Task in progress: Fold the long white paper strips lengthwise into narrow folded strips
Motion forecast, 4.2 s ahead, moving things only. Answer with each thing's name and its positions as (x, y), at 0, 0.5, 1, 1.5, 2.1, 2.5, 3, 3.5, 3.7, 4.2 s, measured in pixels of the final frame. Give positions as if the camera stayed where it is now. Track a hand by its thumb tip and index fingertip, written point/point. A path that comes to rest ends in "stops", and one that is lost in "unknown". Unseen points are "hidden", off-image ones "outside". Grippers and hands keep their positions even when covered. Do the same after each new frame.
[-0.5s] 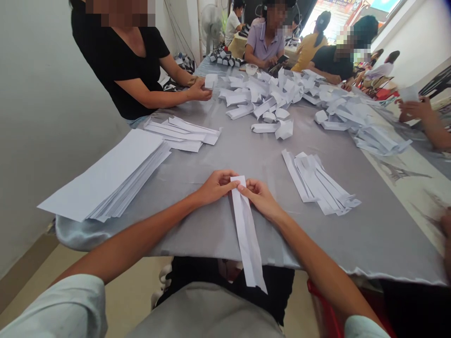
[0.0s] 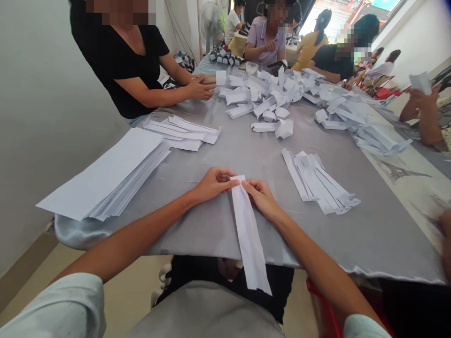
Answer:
folded white paper strip: (248, 231) (249, 229) (251, 230) (246, 235) (246, 229) (242, 225) (246, 201) (251, 206) (244, 196) (232, 182)
left hand: (242, 184)/(240, 182) (242, 184)/(239, 182) (242, 182)/(239, 185) (243, 185)/(241, 188) (241, 180)/(237, 182) (242, 182)/(238, 178) (229, 170)/(222, 166) (233, 175)/(227, 170) (227, 169)/(221, 163) (215, 157)/(207, 153)
right hand: (242, 182)/(243, 194) (242, 181)/(244, 193) (241, 182)/(245, 194) (243, 182)/(245, 197) (240, 186)/(248, 199) (239, 185)/(245, 198) (242, 194)/(237, 188) (244, 197)/(237, 196) (246, 196)/(238, 193) (252, 188)/(241, 187)

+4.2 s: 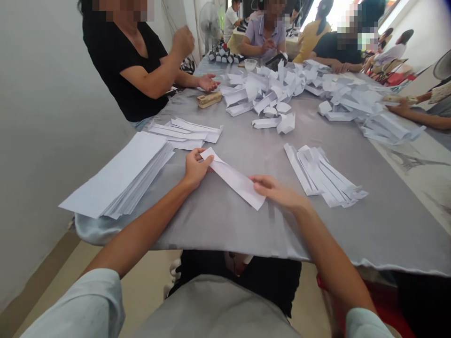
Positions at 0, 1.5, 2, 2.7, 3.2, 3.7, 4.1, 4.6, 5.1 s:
folded white paper strip: (233, 178) (242, 210) (242, 206) (241, 201) (237, 193) (239, 193) (237, 188) (239, 185) (238, 180)
left hand: (216, 155)/(209, 152) (242, 178)/(243, 176) (241, 177)/(242, 173) (241, 177)/(240, 173) (240, 176)/(237, 171) (242, 180)/(242, 176) (239, 175)/(237, 171) (242, 185)/(243, 179) (239, 178)/(239, 174)
right hand: (252, 183)/(242, 184) (240, 179)/(245, 189) (240, 180)/(246, 189) (241, 180)/(246, 189) (239, 182)/(245, 191) (241, 181)/(244, 192) (238, 184)/(245, 196) stops

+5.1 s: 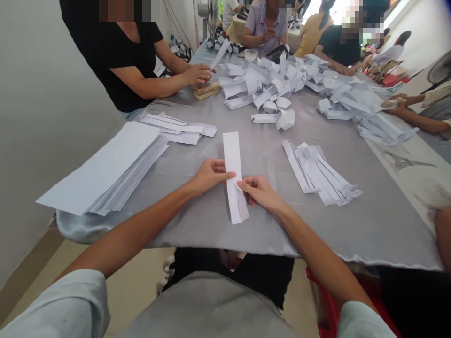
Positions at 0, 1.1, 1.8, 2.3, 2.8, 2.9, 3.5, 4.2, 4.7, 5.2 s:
folded white paper strip: (234, 177) (218, 157) (220, 159) (230, 168) (230, 166) (230, 166) (231, 161) (237, 160) (239, 156) (238, 153)
left hand: (236, 174)/(235, 170) (228, 163)/(225, 159) (229, 163)/(226, 160) (237, 176)/(237, 169) (236, 172)/(235, 164) (236, 171)/(234, 164) (239, 176)/(235, 168) (239, 180)/(237, 173) (238, 177)/(234, 168) (238, 174)/(234, 168)
right hand: (234, 182)/(239, 193) (239, 176)/(238, 172) (258, 171)/(245, 169) (236, 178)/(242, 189) (235, 180)/(239, 186) (234, 181)/(238, 185) (234, 179)/(239, 187) (235, 181)/(238, 184) (233, 187)/(234, 181) (232, 188)/(237, 176)

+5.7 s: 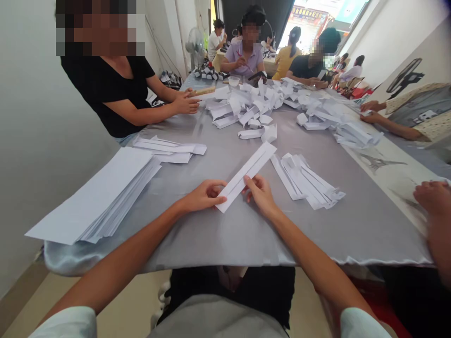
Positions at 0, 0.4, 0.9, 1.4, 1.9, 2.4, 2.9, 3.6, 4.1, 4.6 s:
folded white paper strip: (246, 177) (243, 177) (236, 177) (242, 177) (237, 180) (240, 171) (219, 169) (215, 165) (222, 163) (225, 164)
left hand: (229, 200)/(233, 192) (221, 194)/(227, 188) (214, 188)/(223, 177) (216, 190)/(225, 181) (216, 183)/(223, 187) (222, 183)/(219, 172) (203, 165)/(198, 163) (224, 181)/(224, 180) (233, 201)/(233, 185) (231, 196)/(231, 189)
right hand: (244, 176)/(244, 181) (265, 165)/(265, 169) (269, 167)/(269, 162) (269, 167)/(273, 164) (269, 167)/(267, 160) (268, 167)/(273, 166) (242, 183)/(245, 176) (232, 196)/(227, 193) (230, 195)/(234, 184) (231, 190)/(235, 196)

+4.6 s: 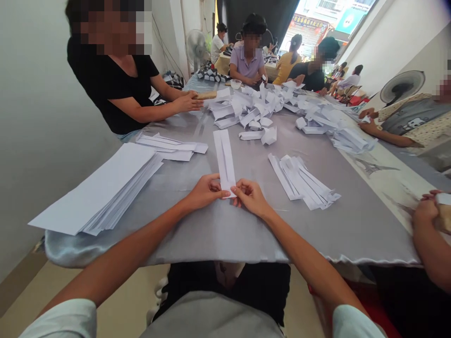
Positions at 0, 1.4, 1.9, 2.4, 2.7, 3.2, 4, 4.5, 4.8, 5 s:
folded white paper strip: (225, 163) (224, 169) (171, 142) (168, 148) (168, 148) (168, 148) (168, 148) (168, 148) (168, 148) hidden
flat white paper strip: hidden (138, 171) (138, 171) (138, 171) (138, 171) (138, 171) (138, 171) (115, 187) (131, 177) (151, 178)
left hand: (231, 194)/(230, 187) (197, 160)/(206, 161) (152, 129)/(157, 130) unknown
right hand: (231, 188)/(234, 194) (231, 191)/(230, 190) (233, 192)/(229, 189) (235, 190)/(232, 188) (235, 191)/(232, 190) (261, 158)/(258, 154) (272, 152)/(267, 150) (241, 145)/(236, 143) (230, 149)/(224, 149) (227, 152)/(222, 152)

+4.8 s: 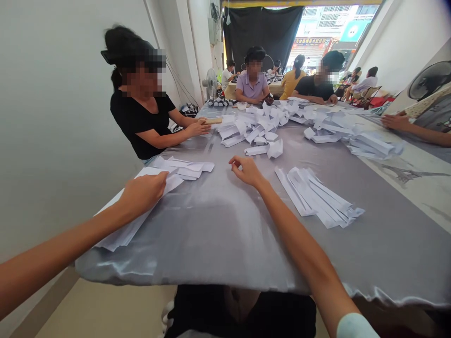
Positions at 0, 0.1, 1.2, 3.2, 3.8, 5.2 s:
flat white paper strip: (130, 200) (146, 200) (234, 198) (234, 198) (243, 181) (233, 171)
flat white paper strip: hidden hidden (153, 226) (130, 204) (120, 203) (120, 203)
right hand: (233, 165)/(228, 165) (230, 169)/(226, 169) (241, 173)/(246, 175) (244, 171)/(248, 174) (246, 151)/(248, 148) (237, 159)/(238, 152)

